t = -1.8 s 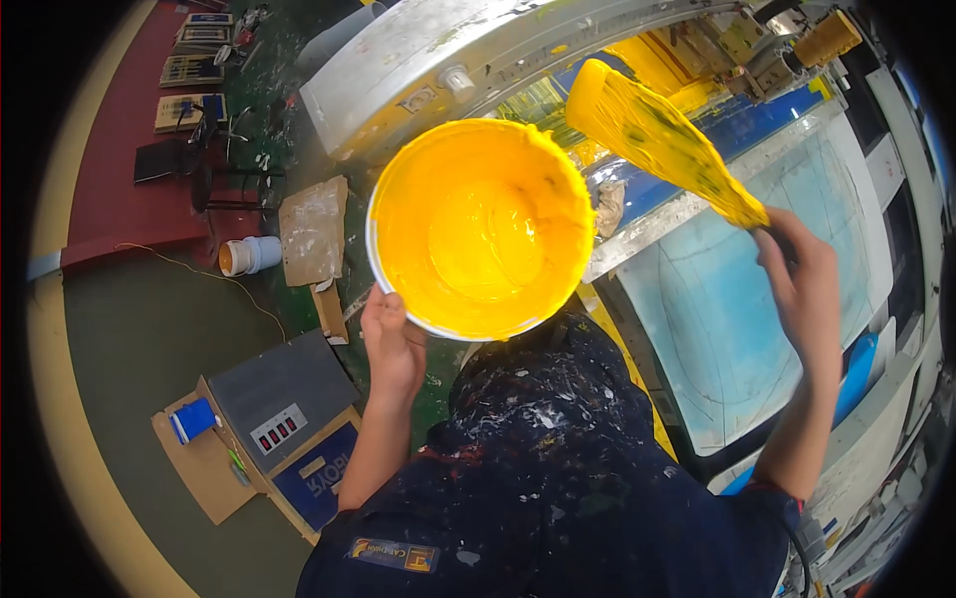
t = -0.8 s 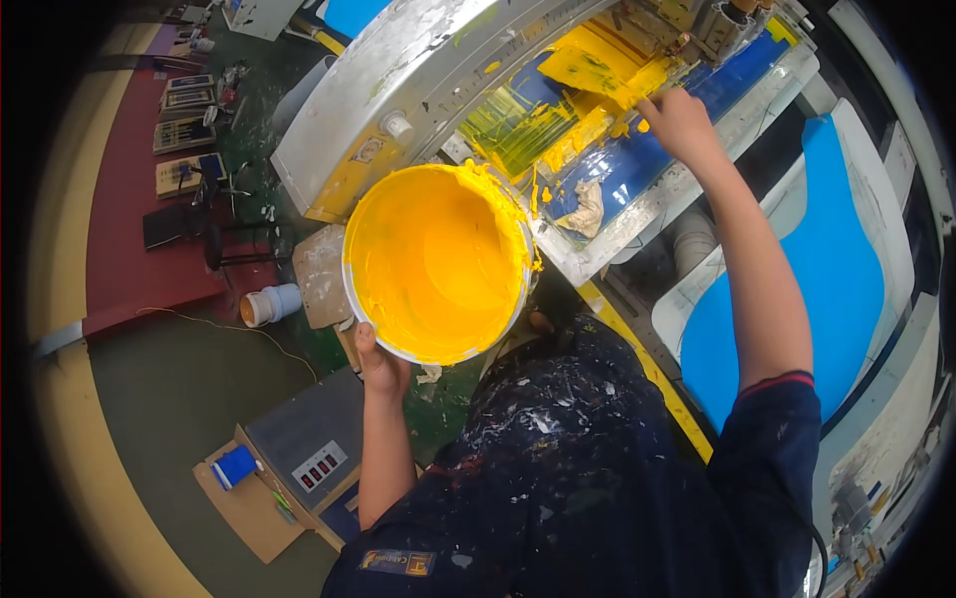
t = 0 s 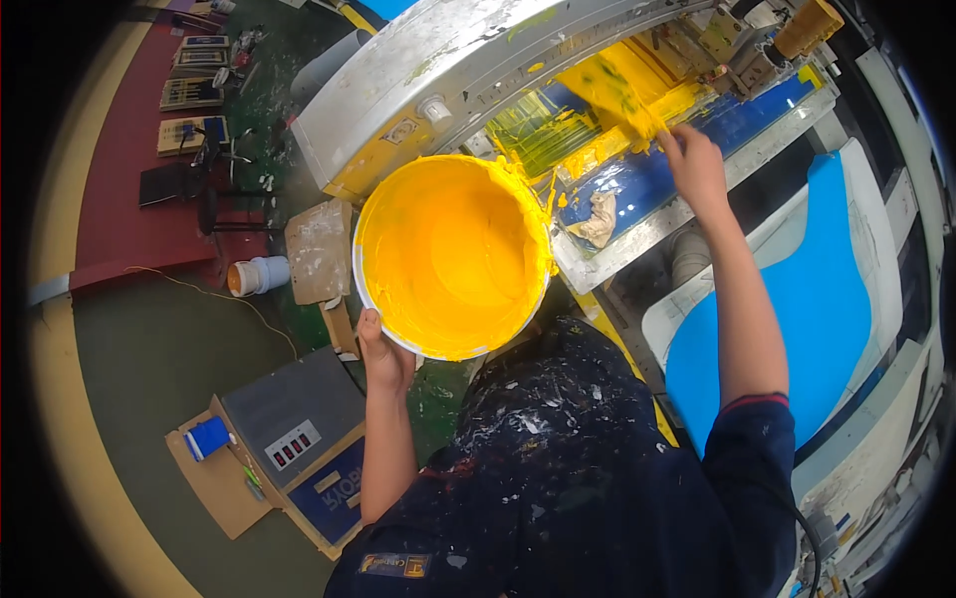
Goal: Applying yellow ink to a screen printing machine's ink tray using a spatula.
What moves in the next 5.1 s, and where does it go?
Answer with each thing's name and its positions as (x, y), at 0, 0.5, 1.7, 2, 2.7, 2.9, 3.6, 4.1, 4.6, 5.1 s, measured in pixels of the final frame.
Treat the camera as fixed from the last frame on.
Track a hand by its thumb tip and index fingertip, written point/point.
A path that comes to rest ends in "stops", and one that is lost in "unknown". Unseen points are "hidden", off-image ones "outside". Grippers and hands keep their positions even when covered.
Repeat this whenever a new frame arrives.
white bucket of yellow ink: (453, 257) (492, 235) (457, 260) (452, 265) (468, 252) (502, 230) (505, 224) (462, 265) (459, 268) (468, 271)
ink-covered spatula: (626, 102) (633, 238) (657, 84) (631, 69) (629, 101) (652, 131) (703, 205) (678, 90) (631, 69) (623, 103)
left hand: (367, 313)/(387, 277) (422, 305)/(439, 281) (375, 313)/(396, 278) (371, 314)/(392, 277) (390, 316)/(404, 285) (420, 306)/(435, 287) (451, 302)/(455, 294) (397, 330)/(405, 298) (397, 331)/(402, 302) (411, 333)/(412, 303)
right hand: (661, 134)/(667, 136) (754, 291)/(739, 256) (690, 107)/(707, 105) (644, 82)/(659, 87) (672, 142)/(679, 135) (711, 189)/(718, 176) (795, 255)/(780, 229) (755, 126)/(748, 106) (650, 42)/(663, 51) (657, 74)/(675, 68)

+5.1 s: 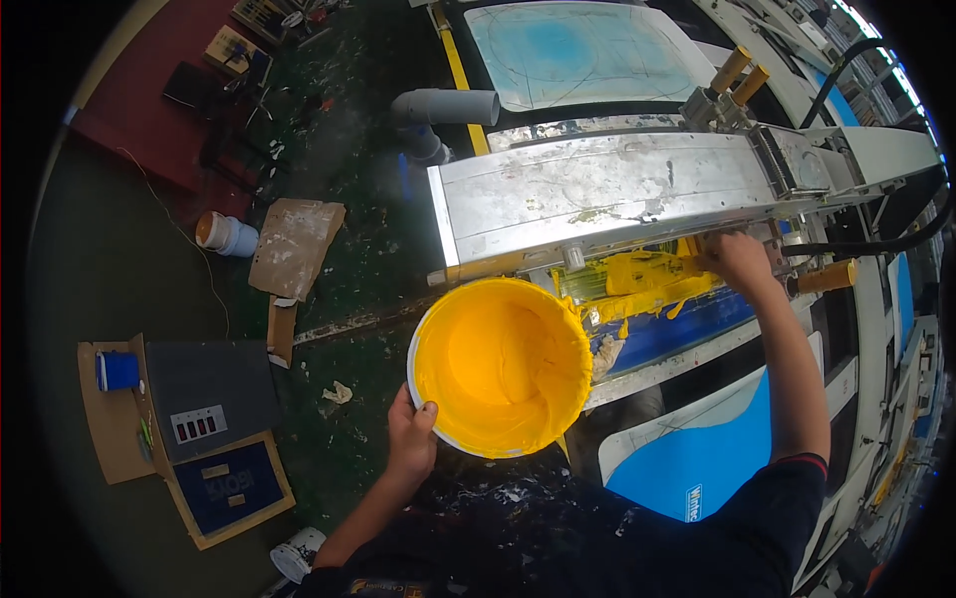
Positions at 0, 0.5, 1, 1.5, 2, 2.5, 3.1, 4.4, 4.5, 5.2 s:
white bucket of yellow ink: (499, 368) (494, 363) (518, 354) (507, 356) (493, 357) (495, 362) (501, 366) (503, 344) (501, 345) (485, 341)
ink-covered spatula: (662, 271) (624, 272) (655, 347) (689, 334) (711, 314) (697, 253) (614, 278) (677, 312) (672, 308) (661, 237)
left hand: (431, 404)/(432, 373) (425, 398)/(428, 369) (452, 396)/(452, 366) (441, 393)/(447, 366) (424, 401)/(427, 370) (429, 407)/(427, 373) (434, 410)/(430, 373) (445, 368)/(449, 339) (441, 373)/(446, 344) (422, 382)/(423, 343)
right hand: (700, 260)/(713, 259) (670, 266)/(680, 265) (734, 382)/(737, 365) (742, 372)/(741, 352) (757, 348)/(765, 347) (730, 235)/(743, 239) (648, 271)/(671, 265) (696, 368)/(702, 347) (688, 361)/(692, 345) (680, 257)/(677, 254)

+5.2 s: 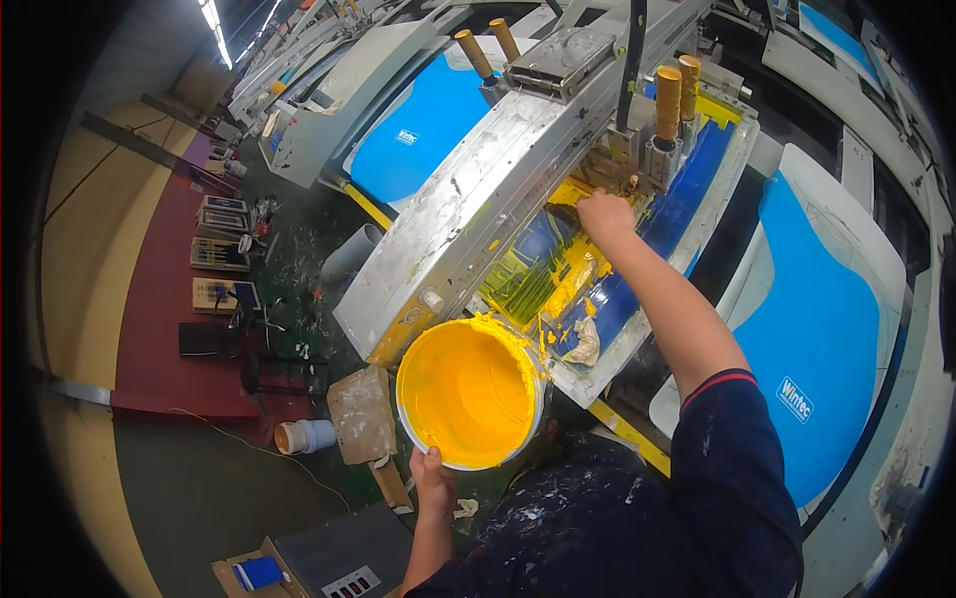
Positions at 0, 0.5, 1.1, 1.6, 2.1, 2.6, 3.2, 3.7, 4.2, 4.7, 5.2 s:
white bucket of yellow ink: (471, 393) (467, 395) (494, 376) (487, 380) (475, 392) (478, 394) (447, 447) (400, 446) (319, 445) (243, 395) (226, 309)
ink-covered spatula: (566, 212) (572, 208) (601, 273) (672, 310) (586, 200) (561, 243) (549, 272) (491, 382) (358, 423) (244, 368) (245, 308)
left hand: (432, 447)/(431, 421) (430, 450)/(429, 421) (463, 432)/(461, 418) (460, 438)/(462, 428) (452, 452)/(456, 434) (459, 454)/(461, 439) (413, 502)/(415, 475) (388, 487)/(389, 478) (319, 473)/(322, 470) (240, 413)/(240, 419) (227, 316)/(225, 321)
right hand: (592, 213)/(592, 212) (601, 219)/(586, 198) (695, 328)/(677, 299) (747, 325)/(741, 330) (598, 166)/(600, 160) (565, 208)/(581, 199) (567, 236)/(578, 223) (537, 364)/(530, 356) (382, 411)/(357, 410) (254, 336)/(242, 346) (247, 291)/(251, 297)

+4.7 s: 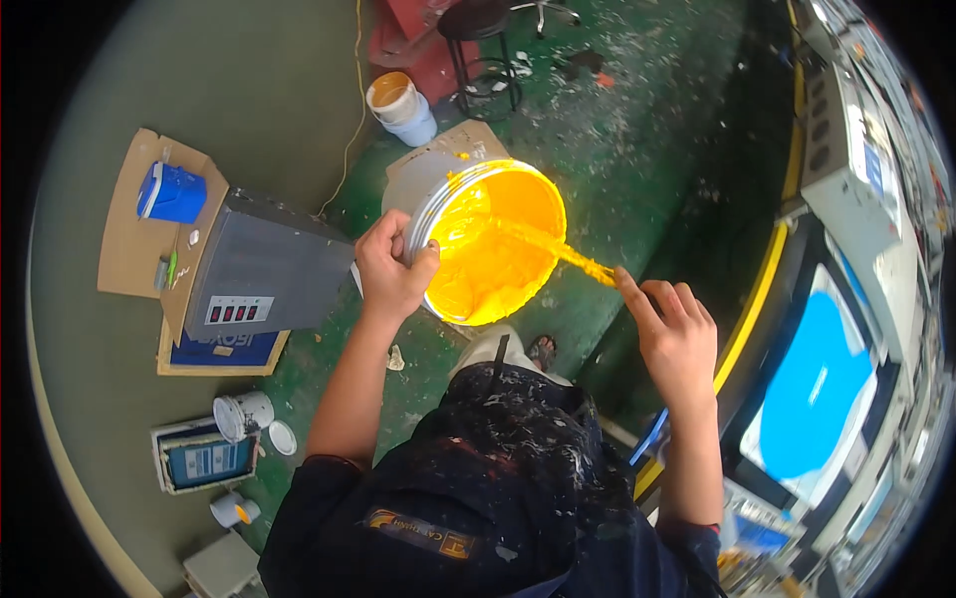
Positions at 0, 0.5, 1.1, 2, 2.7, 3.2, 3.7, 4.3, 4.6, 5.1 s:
white bucket of yellow ink: (478, 239) (621, 32) outside outside outside outside outside stops
ink-covered spatula: (556, 248) (636, 89) outside outside outside outside outside outside stops
left hand: (428, 245)/(412, 248) (610, 42)/(598, 37) outside outside outside outside outside stops
right hand: (648, 317)/(623, 274) (682, 114)/(667, 118) outside/(729, 0) outside outside outside outside outside stops

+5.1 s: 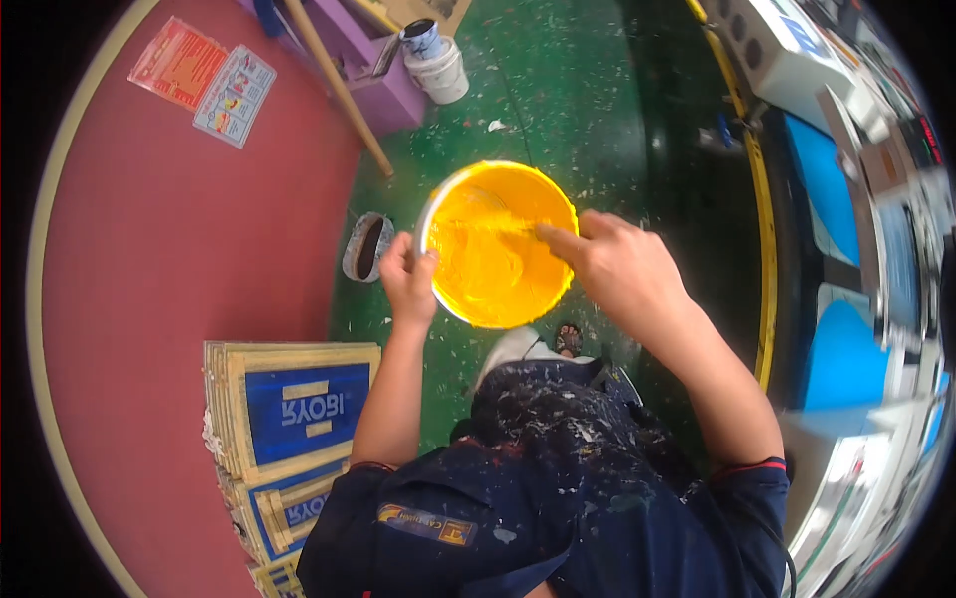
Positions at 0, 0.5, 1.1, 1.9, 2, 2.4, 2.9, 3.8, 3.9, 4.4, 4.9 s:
white bucket of yellow ink: (496, 244) (489, 8) outside outside outside outside outside outside stops
ink-covered spatula: (505, 223) (558, 11) outside outside outside outside outside outside stops
left hand: (431, 251)/(426, 258) (443, 15)/(450, 19) outside outside outside outside outside outside outside stops
right hand: (583, 265)/(553, 235) (624, 50)/(597, 26) outside outside outside outside outside outside outside outside outside

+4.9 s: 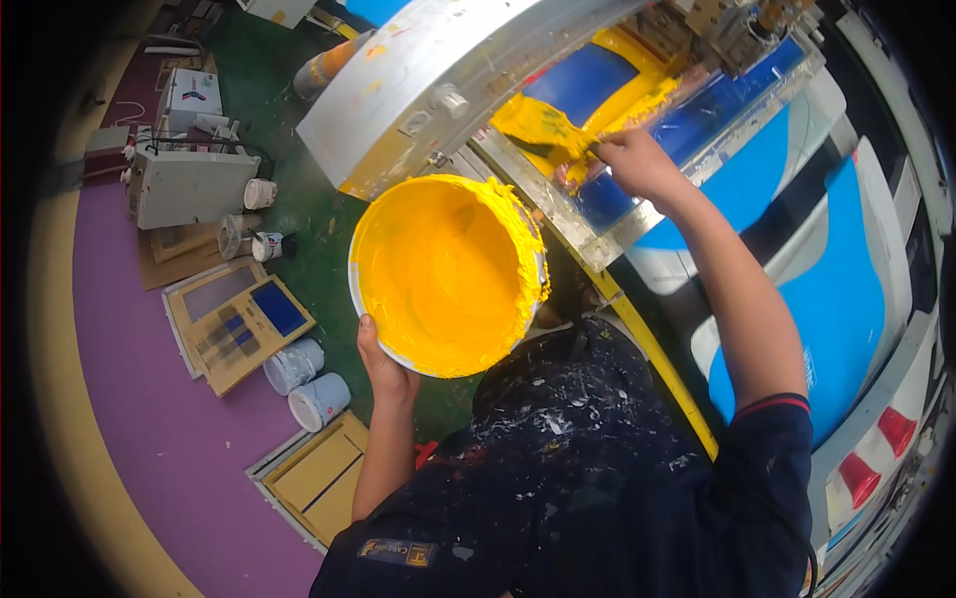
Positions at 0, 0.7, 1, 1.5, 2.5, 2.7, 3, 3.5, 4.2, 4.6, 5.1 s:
white bucket of yellow ink: (447, 275) (443, 278) (480, 264) (503, 230) (469, 274) (472, 275) (468, 280) (468, 275) (446, 297) (457, 271) (455, 272)
ink-covered spatula: (553, 130) (537, 120) (592, 136) (646, 235) (654, 55) (647, 54) (632, 64) (591, 119) (620, 140) (578, 236) (688, 156)
left hand: (364, 315)/(389, 288) (363, 321)/(383, 300) (398, 339)/(417, 307) (452, 307)/(466, 296) (392, 334)/(407, 301) (393, 332)/(411, 306) (390, 330)/(414, 313) (390, 329)/(410, 311) (380, 360)/(397, 324) (396, 337)/(402, 309) (386, 339)/(397, 301)
right hand: (600, 148)/(599, 162) (564, 130)/(561, 134) (653, 191)/(646, 194) (792, 287)/(770, 249) (716, 35)/(716, 33) (680, 24)/(681, 19) (652, 34)/(669, 21) (619, 79)/(632, 71) (665, 103)/(678, 96) (724, 202)/(693, 174) (777, 211)/(759, 180)

